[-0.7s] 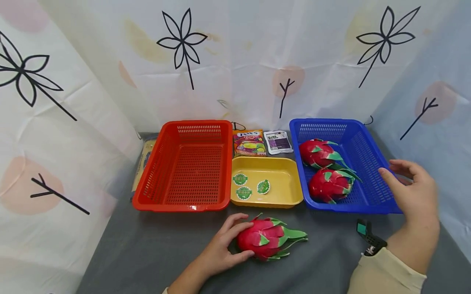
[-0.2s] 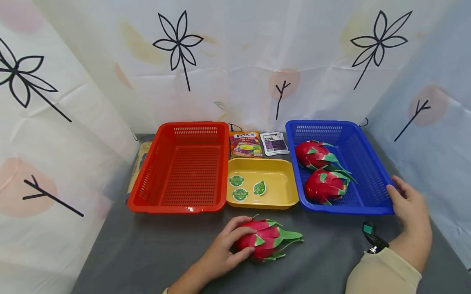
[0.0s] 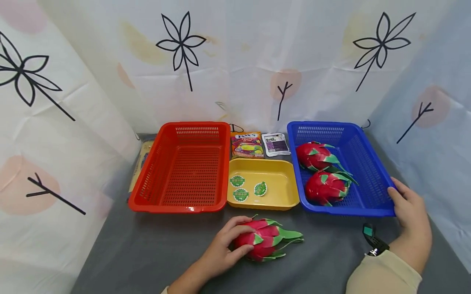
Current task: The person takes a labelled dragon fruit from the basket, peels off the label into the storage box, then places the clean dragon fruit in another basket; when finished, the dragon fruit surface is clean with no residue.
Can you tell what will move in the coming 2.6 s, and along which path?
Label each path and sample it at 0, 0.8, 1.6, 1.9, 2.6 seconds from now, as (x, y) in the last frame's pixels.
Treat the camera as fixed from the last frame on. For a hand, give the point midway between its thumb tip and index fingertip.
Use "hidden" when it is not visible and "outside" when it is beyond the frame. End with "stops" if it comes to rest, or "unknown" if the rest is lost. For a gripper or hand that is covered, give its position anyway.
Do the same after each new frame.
pink dragon fruit with green tips: (260, 239) (301, 233) (338, 144) (357, 144) hidden
left hand: (254, 242) (276, 221) (322, 136) (347, 139) unknown

